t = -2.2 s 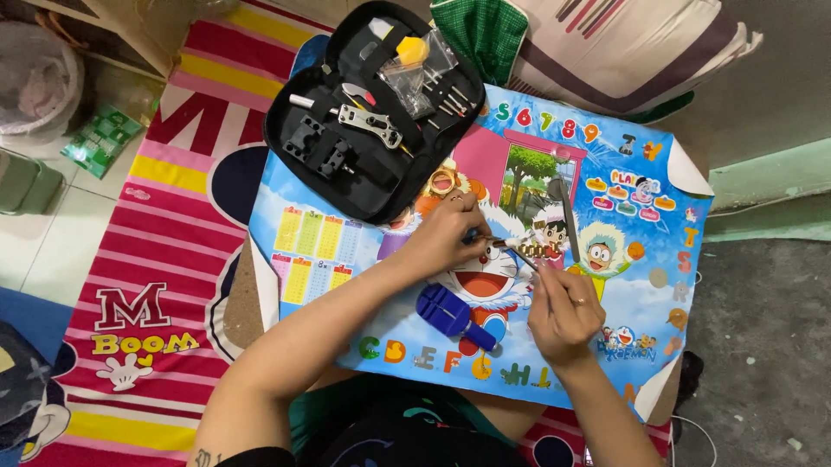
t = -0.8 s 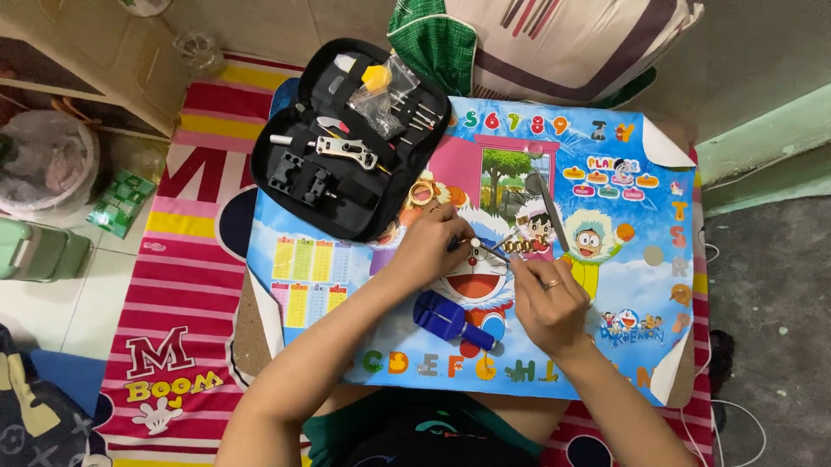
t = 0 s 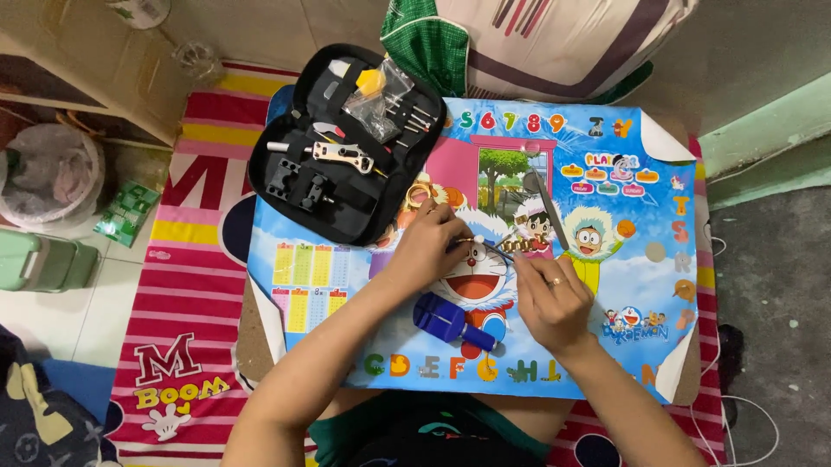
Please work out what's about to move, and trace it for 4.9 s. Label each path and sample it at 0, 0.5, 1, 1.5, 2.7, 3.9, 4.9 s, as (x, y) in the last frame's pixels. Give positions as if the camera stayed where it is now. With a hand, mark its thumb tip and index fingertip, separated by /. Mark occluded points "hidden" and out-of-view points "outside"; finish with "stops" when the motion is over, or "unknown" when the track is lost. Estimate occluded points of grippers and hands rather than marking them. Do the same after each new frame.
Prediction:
thin metal pin tool: (506, 256) (536, 264) (541, 266) (516, 252) (501, 254) (516, 249) (505, 244)
gold watch band with clasp: (464, 241) (476, 241) (483, 249) (466, 237) hidden (425, 267) (425, 267)
left hand: (465, 248)/(467, 238) (476, 249)/(474, 247) (479, 255)/(483, 255) (465, 243)/(467, 234) (464, 243)/(466, 235) (451, 221)/(459, 215) (451, 236)/(459, 225)
right hand: (519, 260)/(514, 255) (545, 267)/(545, 262) (547, 273)/(546, 267) (529, 261)/(526, 254) (514, 260)/(509, 254) (530, 262)/(526, 252) (524, 265)/(516, 256)

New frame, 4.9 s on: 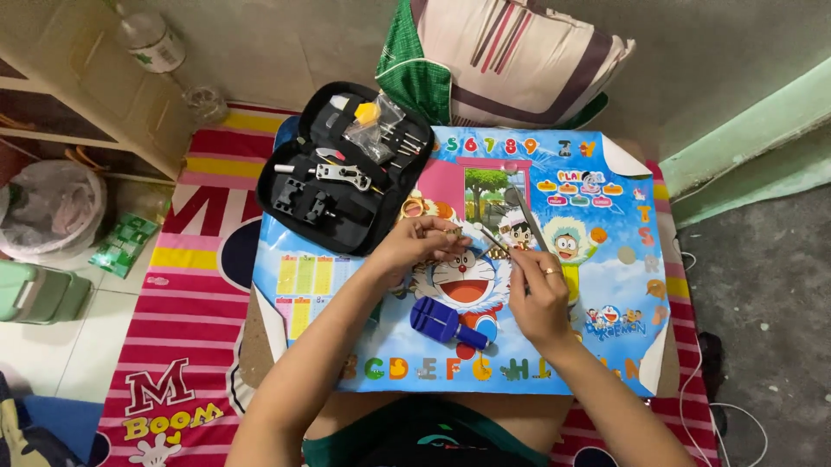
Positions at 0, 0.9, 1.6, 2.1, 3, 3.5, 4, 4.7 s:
thin metal pin tool: (499, 244) (481, 272) (477, 276) (500, 303) stops
small gold watch link: (458, 232) hidden hidden hidden hidden hidden (475, 235) (481, 241)
left hand: (451, 240)/(457, 231) (453, 226)/(450, 225) (442, 213)/(443, 219) (442, 210)/(442, 214) (280, 166)/(288, 162) (406, 194)/(410, 202) (467, 231)/(467, 242) (471, 235)/(474, 243)
right hand: (516, 261)/(509, 252) (484, 277)/(482, 270) (487, 269)/(482, 267) (554, 208)/(547, 207) (549, 211)/(558, 204) (499, 254)/(484, 241) (489, 263)/(489, 243) (488, 260)/(487, 245)

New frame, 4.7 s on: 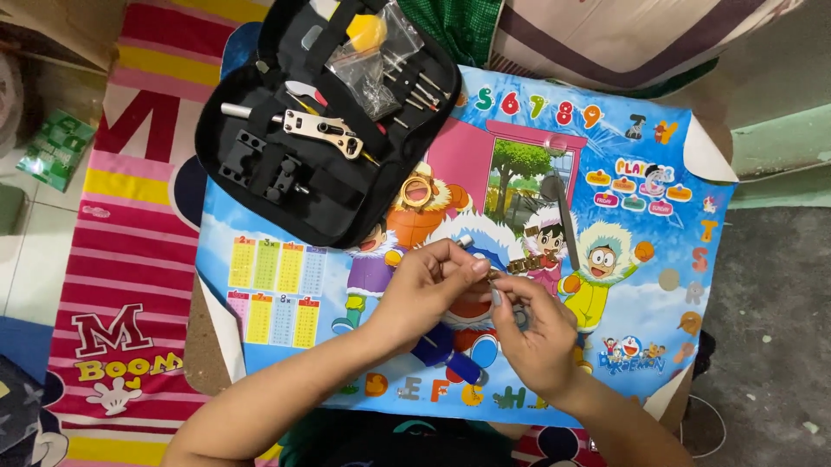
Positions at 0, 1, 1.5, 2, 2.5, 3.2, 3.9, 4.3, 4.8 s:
small gold watch link: (492, 274) (483, 271) hidden hidden hidden (485, 287) (489, 287) stops
left hand: (481, 269)/(482, 276) (481, 278)/(477, 271) (476, 287)/(482, 280) (473, 294)/(480, 283) (474, 297)/(483, 288) (476, 278)/(484, 277) (482, 284)/(488, 274) (485, 286)/(489, 279) (488, 287)/(496, 283)
right hand: (496, 299)/(499, 280) (514, 292)/(501, 280) (500, 284)/(486, 280) (512, 288)/(487, 282) (514, 284)/(485, 276) (491, 300)/(490, 286) stops

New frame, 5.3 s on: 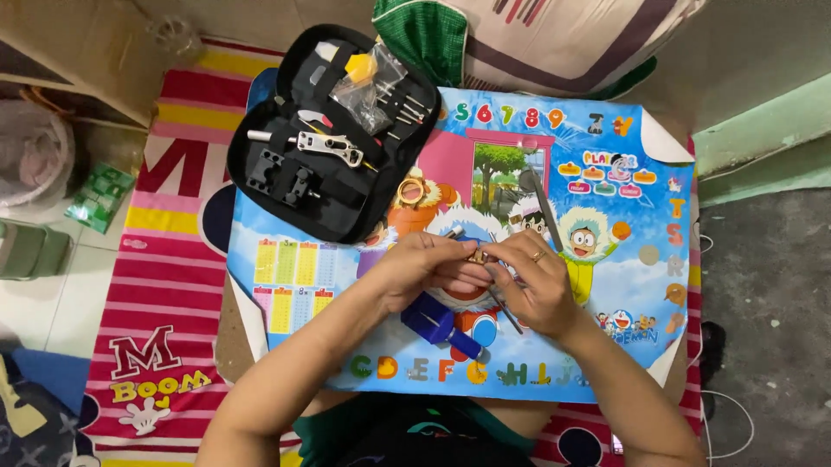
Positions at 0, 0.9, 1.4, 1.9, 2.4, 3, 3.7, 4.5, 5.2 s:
gold watch band with clasp: hidden hidden hidden (431, 242) (431, 242) (431, 242) (452, 239) (463, 234) (464, 236)
small gold watch link: (479, 256) (499, 262) (466, 217) (458, 206) hidden hidden hidden hidden hidden
left hand: (471, 246)/(479, 262) (487, 273)/(500, 260) (462, 224)/(463, 214) (454, 212)/(452, 206) (447, 210)/(447, 202) (435, 200)/(432, 198) (452, 231)/(451, 225) (464, 238)/(463, 226) (466, 238)/(469, 226)
right hand: (488, 261)/(480, 246) (502, 264)/(502, 254) (528, 222)/(521, 206) (497, 231)/(479, 214) (512, 220)/(506, 212) (497, 256)/(496, 249) (495, 251)/(482, 255) (495, 241)/(479, 239) (489, 236)/(481, 231)

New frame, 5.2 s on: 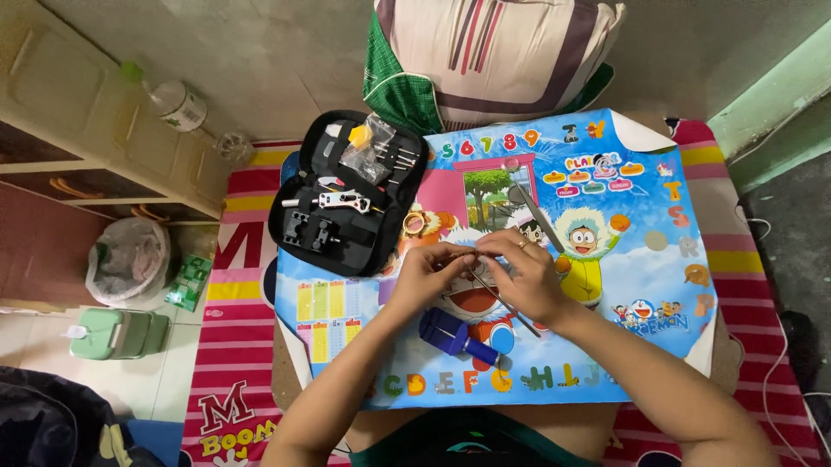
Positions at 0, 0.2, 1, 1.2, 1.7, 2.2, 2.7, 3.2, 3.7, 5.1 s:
gold watch band with clasp: (473, 261) (474, 261) (449, 264) (443, 265) (428, 266) (427, 259) (435, 261) (434, 263) (435, 266) (441, 270)
smartphone with lit screen: hidden hidden hidden (751, 411) (751, 411) (666, 411) (675, 405) (678, 406) stops
right hand: (485, 254)/(475, 250) (484, 254)/(475, 245) (498, 264)/(483, 230) (499, 257)/(487, 231) (676, 284)/(687, 253) (648, 440)/(709, 417) (679, 425)/(709, 405) (684, 423)/(733, 403) (697, 428)/(735, 407) (688, 414)/(748, 412)

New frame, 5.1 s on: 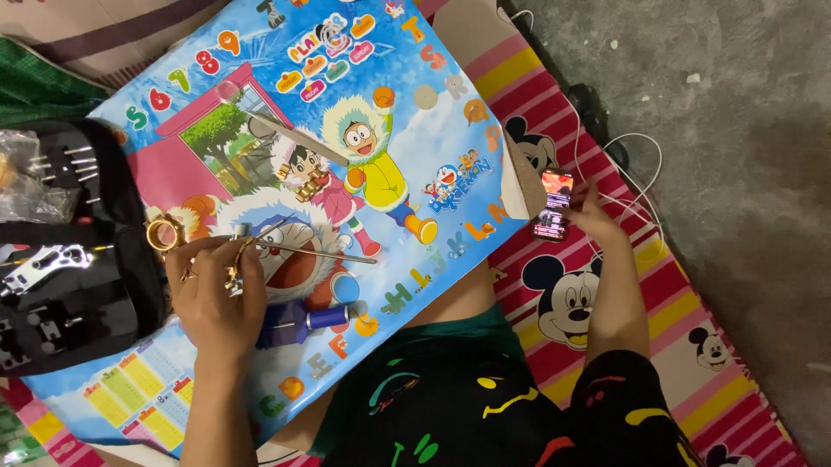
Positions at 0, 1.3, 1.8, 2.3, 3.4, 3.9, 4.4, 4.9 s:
gold watch band with clasp: (235, 270) (237, 267) (239, 267) (241, 266) (246, 263) stops
right hand: (558, 208)/(597, 176) (563, 201)/(596, 178) (556, 219)/(596, 179) (571, 193)/(608, 174) (565, 211)/(603, 175) (559, 202)/(599, 175) (572, 193)/(601, 174) (558, 212)/(599, 171)

